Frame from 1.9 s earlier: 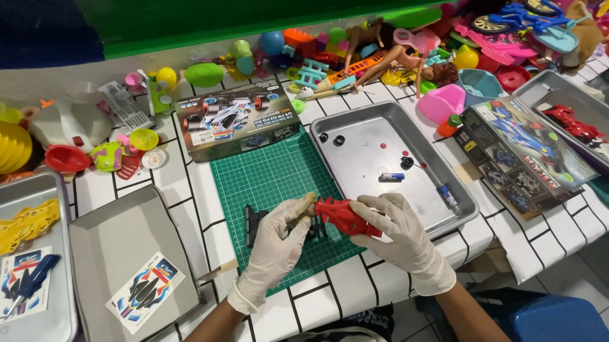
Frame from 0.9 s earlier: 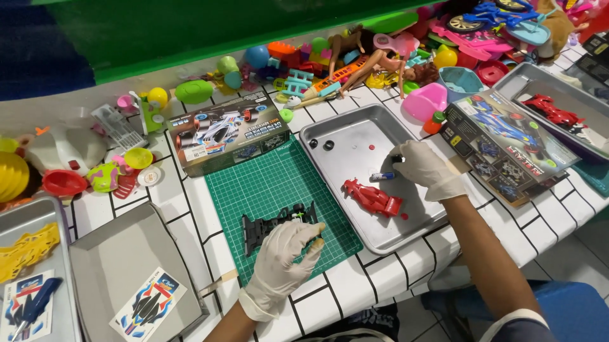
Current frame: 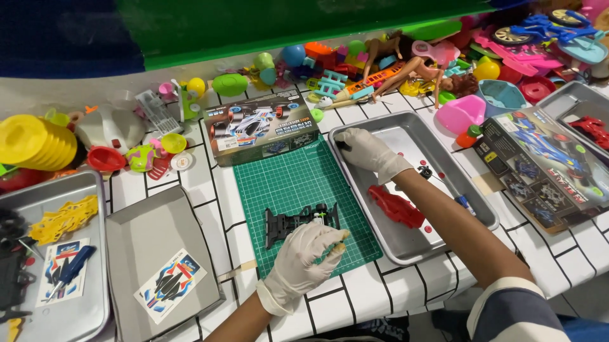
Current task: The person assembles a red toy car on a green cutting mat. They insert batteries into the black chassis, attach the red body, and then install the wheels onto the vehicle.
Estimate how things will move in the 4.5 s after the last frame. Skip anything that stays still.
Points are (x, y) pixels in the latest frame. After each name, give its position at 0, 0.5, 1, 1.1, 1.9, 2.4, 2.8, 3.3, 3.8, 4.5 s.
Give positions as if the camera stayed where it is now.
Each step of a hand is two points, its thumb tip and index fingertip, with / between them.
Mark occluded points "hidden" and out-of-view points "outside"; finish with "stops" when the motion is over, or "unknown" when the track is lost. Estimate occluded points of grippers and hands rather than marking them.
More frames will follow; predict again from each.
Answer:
black toy wheel: (344, 146) (327, 224) (328, 227) (329, 229) (323, 221) (344, 245) (336, 229) (332, 225) (325, 220) (305, 215)
thin metal axle: (435, 177) (435, 177) (435, 177) (435, 177) (435, 177) (435, 177) (435, 177) (435, 177) (437, 176) (345, 205)
left hand: (341, 245)/(345, 234) (323, 226)/(330, 213) (334, 234)/(327, 213) (332, 233)/(326, 215) (327, 232)/(323, 214) (342, 257)/(340, 244) (333, 237)/(307, 196) (326, 232)/(322, 213) (320, 230)/(316, 210) (309, 222)/(303, 207)
right hand: (344, 146)/(339, 145) (325, 224)/(319, 207) (331, 233)/(331, 214) (331, 237)/(332, 217) (338, 237)/(340, 218) (345, 253)/(348, 242) (340, 235)/(345, 222) (372, 224)/(369, 214) (441, 179)/(439, 178) (366, 219)/(359, 208)

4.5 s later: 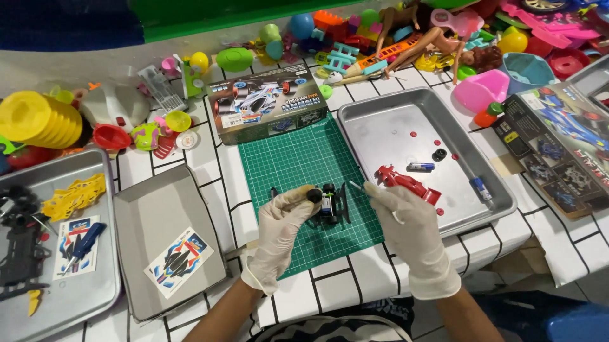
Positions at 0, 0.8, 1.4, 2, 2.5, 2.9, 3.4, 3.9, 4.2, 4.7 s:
black toy car chassis: (316, 206) (316, 206) (316, 206) (316, 206) (316, 206) (308, 205) (303, 197) (313, 184) (318, 184) (339, 189)
black toy wheel: (314, 195) (319, 198) (316, 197) (319, 200) (318, 199) (364, 195) (356, 234) (347, 233) (344, 232) (345, 221)
thin metal axle: (356, 185) (333, 207) (323, 205) (325, 206) (317, 215) (330, 223) (346, 233) (326, 226) (327, 224) hidden
left hand: (318, 202)/(312, 187) (321, 206)/(315, 193) (318, 204)/(314, 193) (320, 210)/(313, 196) (316, 200)/(318, 188) (295, 205)/(268, 178) (297, 206)/(288, 212) (304, 200)/(294, 207) (311, 202)/(301, 206) (329, 218)/(322, 215)
right hand: (378, 200)/(371, 188) (350, 216)/(340, 203) (335, 216)/(330, 206) (340, 214)/(335, 204) (332, 215)/(328, 195) (355, 205)/(357, 181) (352, 242)/(353, 221) (345, 238)/(349, 223) (340, 237)/(347, 227) (348, 226)/(351, 208)

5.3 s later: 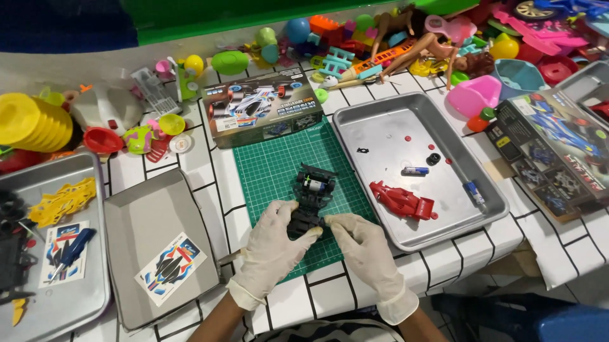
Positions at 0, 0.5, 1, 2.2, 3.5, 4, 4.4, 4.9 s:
black toy car chassis: (310, 199) (315, 207) (316, 207) (314, 204) (313, 206) (314, 204) (315, 205) (298, 202)
black toy wheel: (323, 221) (331, 227) (332, 229) (329, 225) (330, 227) (329, 225) (331, 225) (277, 224)
black toy wheel: (433, 159) (403, 168) (372, 178) (294, 222) (297, 224) (300, 223) hidden hidden
left hand: (319, 232)/(296, 205) (317, 221)/(296, 215) (310, 215)/(305, 196) (294, 222)/(292, 213) (294, 233)/(297, 220) (297, 229)/(299, 224) (350, 244)/(296, 211) (272, 234)/(272, 183)
right hand: (334, 226)/(325, 219) (417, 171)/(407, 163) (375, 185)/(371, 167) (333, 230)/(326, 216) (336, 234)/(333, 221) (336, 230)/(331, 217) (368, 215)/(365, 202) (399, 202)/(396, 188)

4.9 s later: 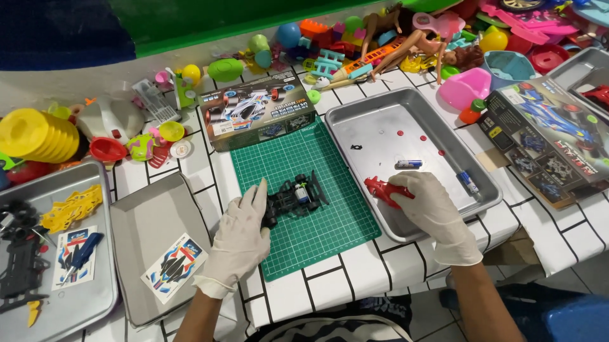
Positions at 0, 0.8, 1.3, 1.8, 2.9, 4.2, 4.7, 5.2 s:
red toy car body: (389, 191) (407, 192) (368, 188) (322, 204) (309, 202) (296, 217) (291, 213) (290, 212)
black toy car chassis: (290, 199) (310, 202) (316, 205) (302, 211) (311, 193) (292, 202) (286, 200) (285, 199)
black toy wheel: (271, 221) (293, 220) (303, 222) (301, 223) (297, 219) hidden hidden hidden
small black body clip: (356, 146) (356, 146) (356, 146) (356, 146) (356, 146) (356, 147) (355, 143) (303, 200)
left hand: (266, 231)/(264, 182) (305, 229)/(278, 181) (306, 236)/(280, 183) (303, 238)/(282, 185) (298, 231)/(271, 196) (292, 226)/(285, 201) (288, 222)/(278, 199) (290, 218)/(277, 196)
right hand: (391, 196)/(387, 182) (418, 206)/(408, 172) (382, 204)/(376, 175) (338, 213)/(324, 190) (312, 204)/(339, 186) (358, 152)/(351, 145) (356, 145)/(353, 139) (303, 207)/(301, 197)

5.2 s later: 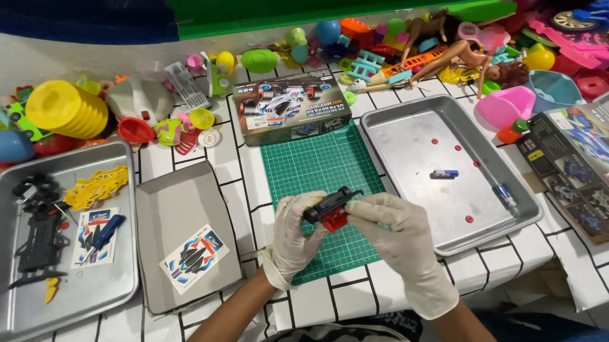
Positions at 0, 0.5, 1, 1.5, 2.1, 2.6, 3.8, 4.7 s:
black toy car chassis: (328, 204) (328, 202) (328, 206) (329, 204) (331, 210) (337, 217) stops
black toy wheel: hidden hidden hidden hidden (349, 240) (351, 244) (347, 255) (347, 253)
small red roller: (469, 219) (469, 219) (469, 219) (469, 219) (466, 217) (449, 201) (374, 194) (369, 192)
left hand: (333, 225)/(319, 199) (329, 217)/(320, 200) (337, 226)/(322, 201) (339, 224)/(319, 198) (345, 209)/(329, 191) (343, 231)/(336, 200) (350, 232)/(342, 200) (349, 228)/(338, 198)
right hand: (348, 214)/(349, 205) (343, 211)/(337, 208) (352, 212)/(343, 174) (347, 214)/(336, 175) (468, 218)/(468, 210) (448, 206)/(449, 194) (370, 187)/(370, 184) (369, 192)/(367, 177)

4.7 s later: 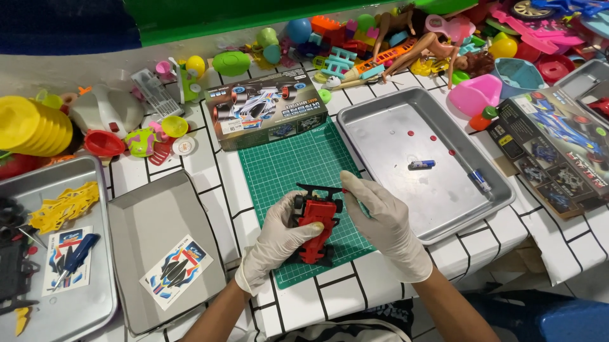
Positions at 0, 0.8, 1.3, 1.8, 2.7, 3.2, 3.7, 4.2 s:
red toy car body: (315, 228) (312, 220) (308, 201) (303, 199) stops
black toy car chassis: (316, 220) (310, 217) (306, 204) (302, 202) stops
black toy wheel: (329, 252) (332, 242) (337, 213) (333, 205) stops
small red roller: (344, 189) (328, 174) (302, 157) (287, 158) stops
small red roller: (452, 152) (452, 152) (453, 151) (451, 149) (346, 206) stops
left hand: (329, 226)/(317, 197) (320, 210)/(304, 192) (309, 201)/(293, 186) (305, 201)/(287, 187) (302, 196)/(289, 180) stops
right hand: (346, 189)/(342, 175) (373, 176)/(375, 158) (451, 156)/(453, 151) (454, 145)/(459, 144) (347, 211)/(345, 198) (341, 214)/(342, 202) (340, 215)/(343, 203) (351, 219)/(357, 207)

